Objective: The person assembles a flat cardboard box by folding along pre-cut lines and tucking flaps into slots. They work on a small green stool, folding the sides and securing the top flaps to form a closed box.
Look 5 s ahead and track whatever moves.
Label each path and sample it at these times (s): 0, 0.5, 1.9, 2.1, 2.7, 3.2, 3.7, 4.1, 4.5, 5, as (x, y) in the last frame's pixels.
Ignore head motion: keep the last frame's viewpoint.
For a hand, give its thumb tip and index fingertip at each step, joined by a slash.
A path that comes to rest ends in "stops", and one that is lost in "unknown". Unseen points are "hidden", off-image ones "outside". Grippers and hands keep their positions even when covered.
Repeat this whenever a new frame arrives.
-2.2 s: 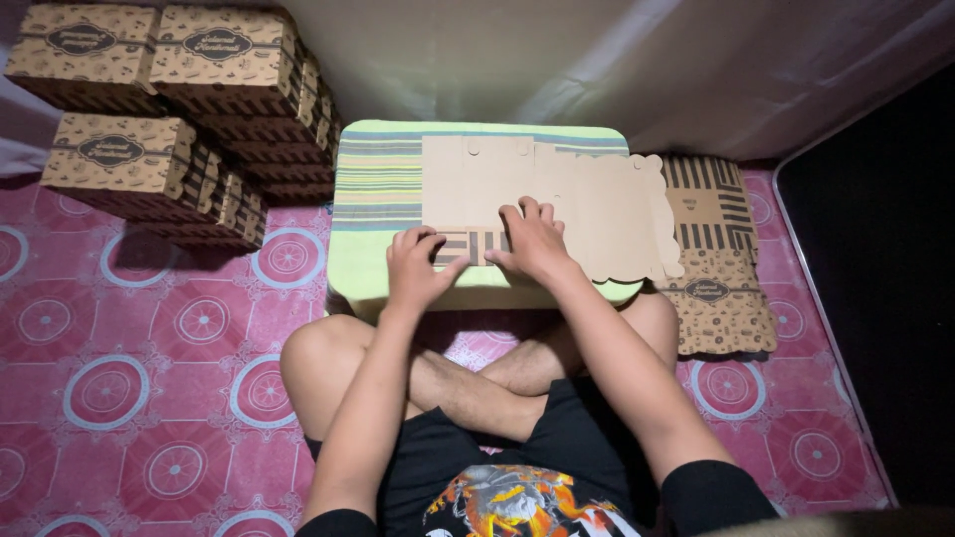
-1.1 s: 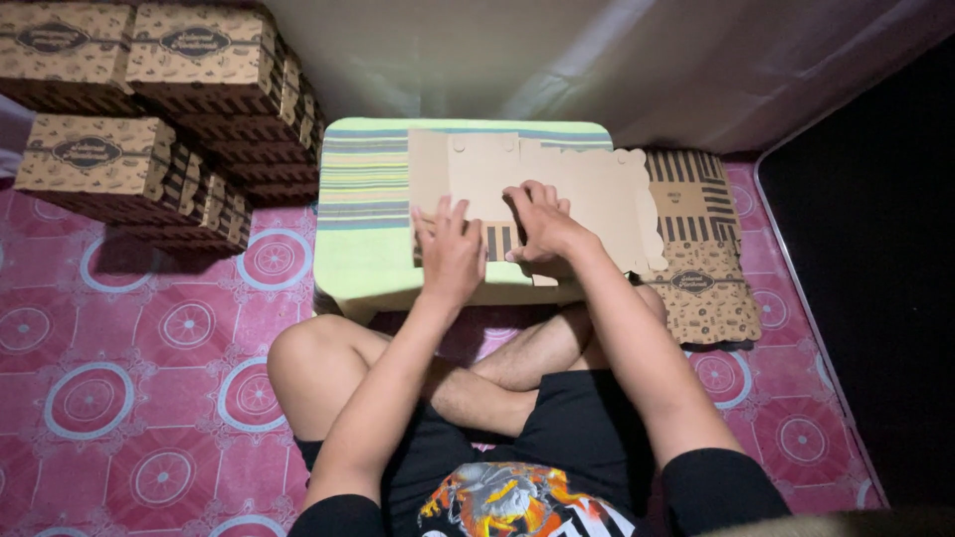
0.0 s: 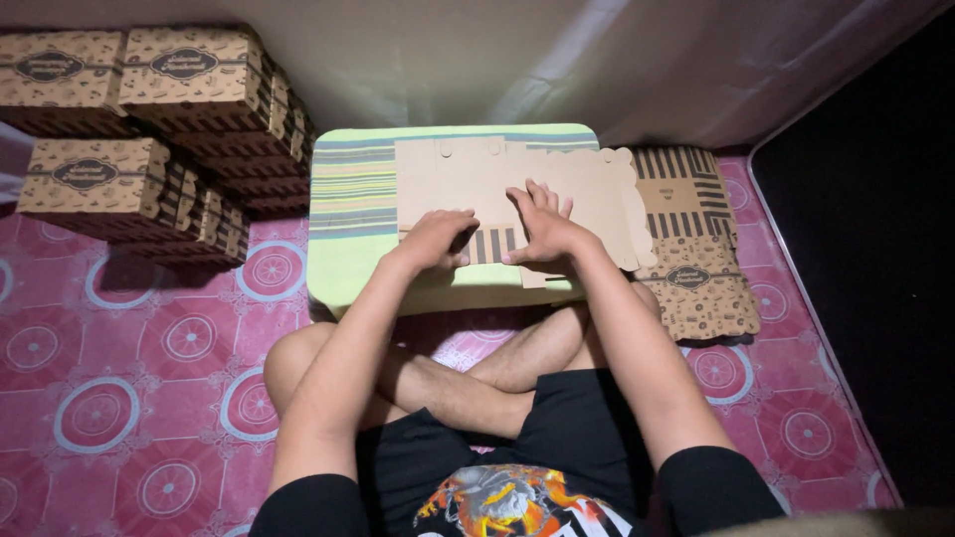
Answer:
left hand: (466, 265)/(477, 222) (469, 263)/(472, 226) (437, 249)/(412, 215) (417, 257)/(392, 213) (388, 268)/(337, 210) (396, 262)/(346, 216) (451, 258)/(440, 243) (450, 261)/(442, 245) (449, 259)/(439, 243) (443, 259)/(433, 241)
right hand: (500, 265)/(508, 190) (481, 272)/(504, 191) (489, 276)/(511, 186) (489, 276)/(510, 186) (489, 274)/(512, 186) (488, 277)/(513, 188) (453, 263)/(501, 185) (462, 278)/(493, 187) (502, 276)/(503, 202) (527, 261)/(522, 257)

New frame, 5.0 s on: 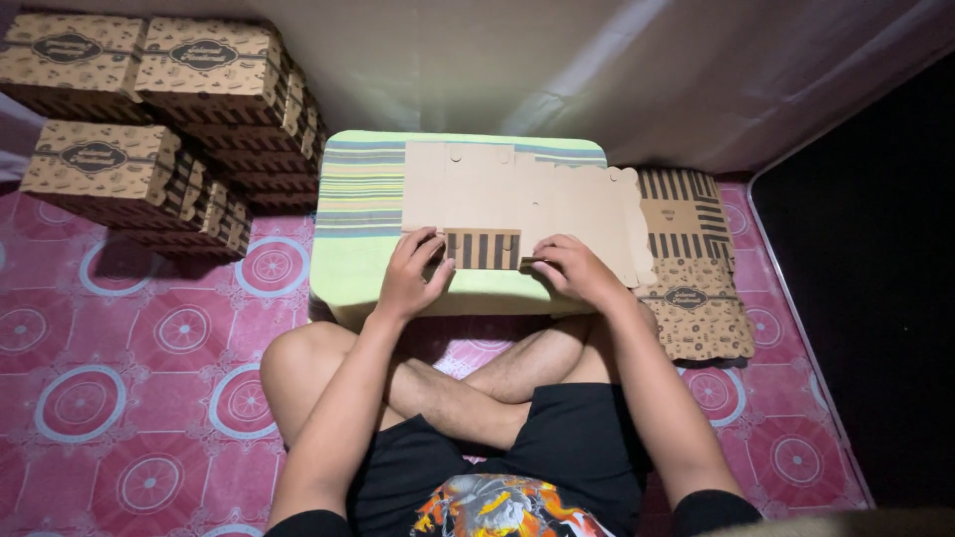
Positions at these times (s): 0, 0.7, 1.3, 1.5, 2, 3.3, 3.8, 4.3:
brown printed cardboard box blank: (525, 213) (500, 210) stops
left hand: (452, 260)/(443, 240) (497, 268)/(489, 228) (489, 265)/(488, 223) (492, 270)/(496, 228) (547, 277)/(521, 210) (543, 264)/(518, 212) stops
right hand: (536, 266)/(531, 262) (506, 270)/(526, 233) (511, 271)/(542, 235) (524, 281)/(544, 226) (572, 265)/(576, 256) (609, 273)/(650, 230) (604, 302)/(626, 242) (618, 273)/(641, 253)

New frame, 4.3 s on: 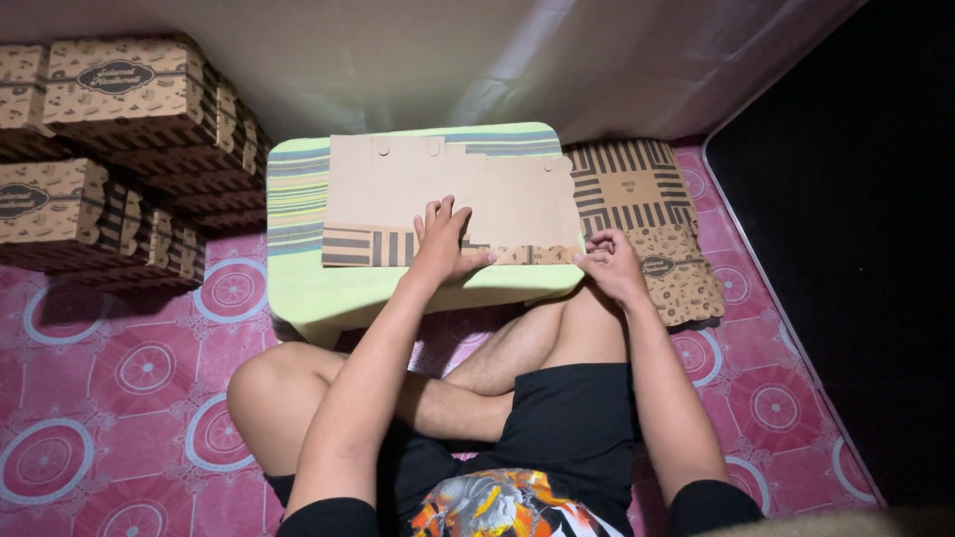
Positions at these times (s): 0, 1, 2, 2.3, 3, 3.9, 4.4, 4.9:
brown printed cardboard box blank: (452, 204) (438, 233) (459, 242) (440, 273) (367, 256) stops
left hand: (493, 262)/(470, 212) (448, 330)/(443, 313) (398, 336)/(359, 314) (451, 374)/(409, 338) (405, 319)/(416, 310) (447, 280)/(440, 251) (396, 297)/(423, 250) (391, 297)/(417, 250)
right hand: (576, 258)/(596, 235) (582, 216)/(602, 196) (533, 337)/(533, 304) (553, 313)/(538, 285) (477, 336)/(471, 310) (432, 343)/(451, 286) (451, 350)/(454, 286) (420, 360)/(406, 289)

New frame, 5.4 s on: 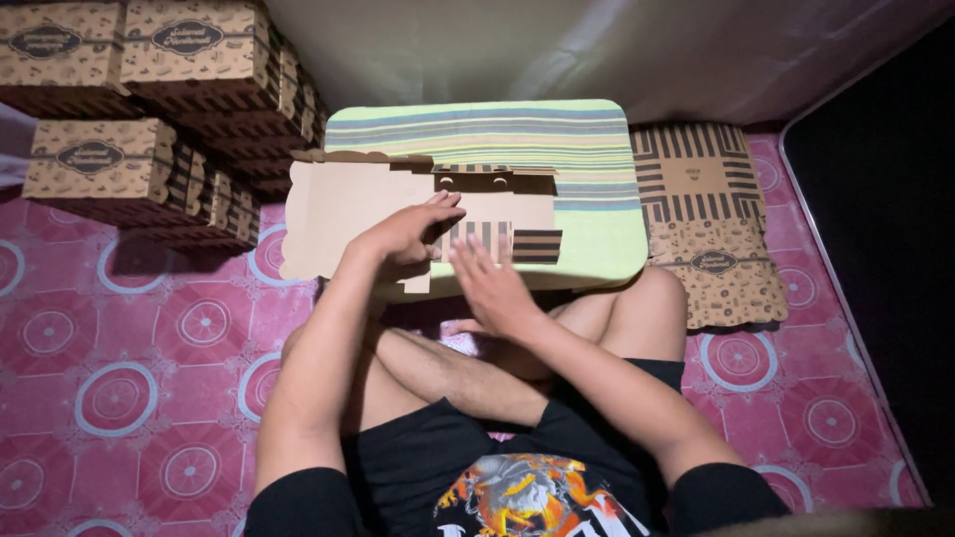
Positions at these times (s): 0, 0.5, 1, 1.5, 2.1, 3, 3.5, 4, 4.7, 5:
brown printed cardboard box blank: (418, 221) (425, 218) (429, 217) (430, 215) (430, 213) (426, 214) (416, 225) (488, 234) stops
left hand: (438, 259)/(461, 210) (445, 254)/(457, 207) (451, 248)/(462, 208) (452, 237)/(464, 205) (464, 235)/(466, 199) (529, 245)/(505, 193) (437, 321)/(411, 222) (473, 276)/(467, 274) (479, 266)/(465, 246) (478, 268)/(465, 249)
right hand: (448, 333)/(450, 255) (433, 335)/(453, 266) (461, 331)/(493, 261) (427, 319)/(442, 251) (510, 295)/(528, 253) (536, 290)/(552, 255) (548, 267)/(596, 216) (621, 213)/(651, 179) (502, 300)/(503, 279) (481, 308)/(482, 295)

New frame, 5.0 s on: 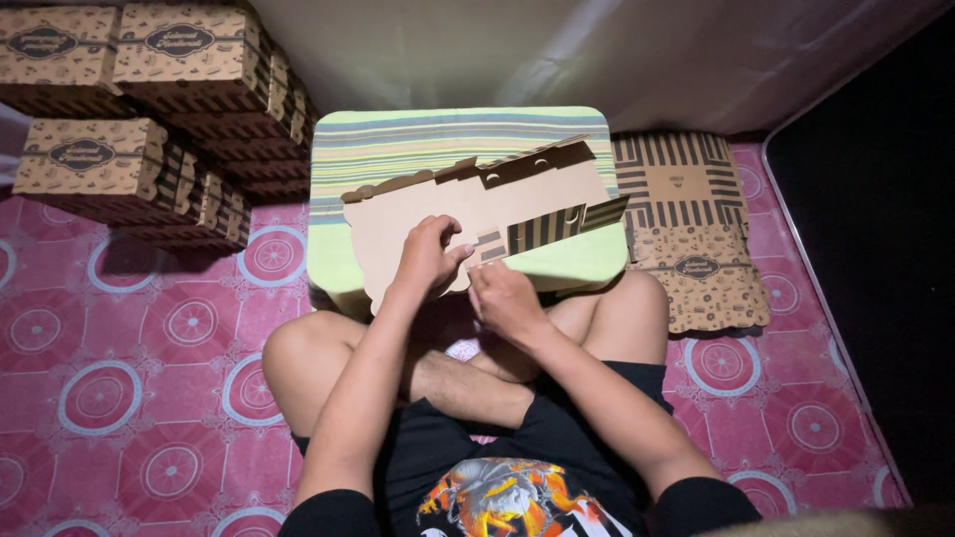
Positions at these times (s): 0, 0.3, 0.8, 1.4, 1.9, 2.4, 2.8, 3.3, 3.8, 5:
brown printed cardboard box blank: (479, 218) (478, 217) (476, 215) (479, 206) (481, 208) (486, 208) (482, 203) (492, 184) (503, 181) (511, 185)
left hand: (471, 251)/(458, 233) (470, 251)/(457, 233) (465, 254)/(459, 241) (444, 263)/(425, 244) (415, 276)/(419, 230) (421, 277)/(424, 272) (408, 267)/(411, 263) (411, 237)/(411, 241) (390, 242)/(383, 224) (389, 247)/(390, 242)
right hand: (472, 288)/(474, 275) (487, 279)/(483, 270) (496, 274)/(498, 259) (456, 290)/(450, 260) (455, 275)/(456, 267) (426, 272)/(433, 272) (434, 262)/(430, 257) (432, 239)/(432, 240) (433, 236)/(437, 234) (510, 208)/(509, 180)

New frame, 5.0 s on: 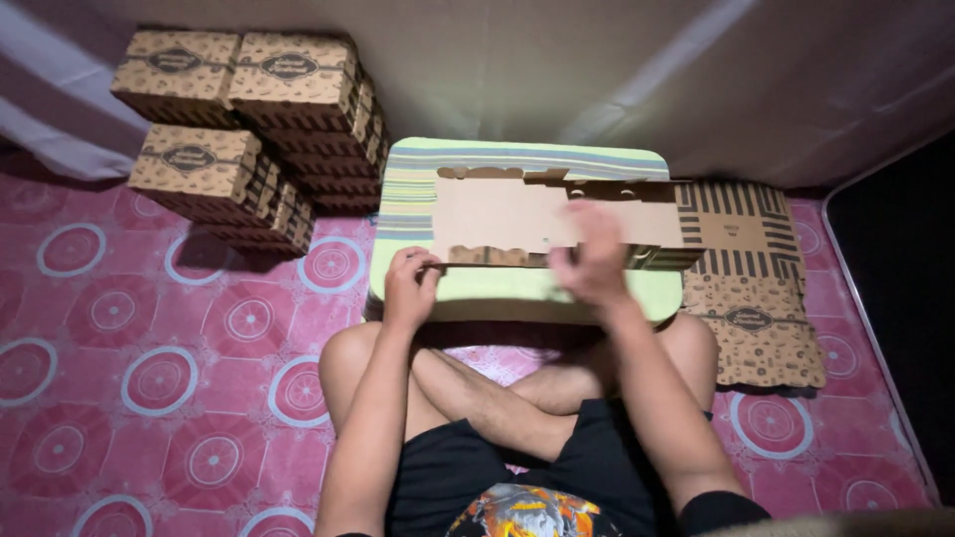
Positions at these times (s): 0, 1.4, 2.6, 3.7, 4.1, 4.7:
brown printed cardboard box blank: (560, 219) (470, 235) (500, 233) (503, 208) stops
left hand: (435, 267)/(438, 262) (486, 303)/(487, 283) (459, 353)/(466, 305) (480, 279)/(470, 248) (508, 285)/(504, 261) (545, 273)/(535, 248)
right hand: (559, 242)/(562, 215) (522, 329)/(530, 307) (544, 287)/(563, 266) (548, 253)/(565, 231) (542, 256)/(551, 250) (563, 271)/(563, 247)

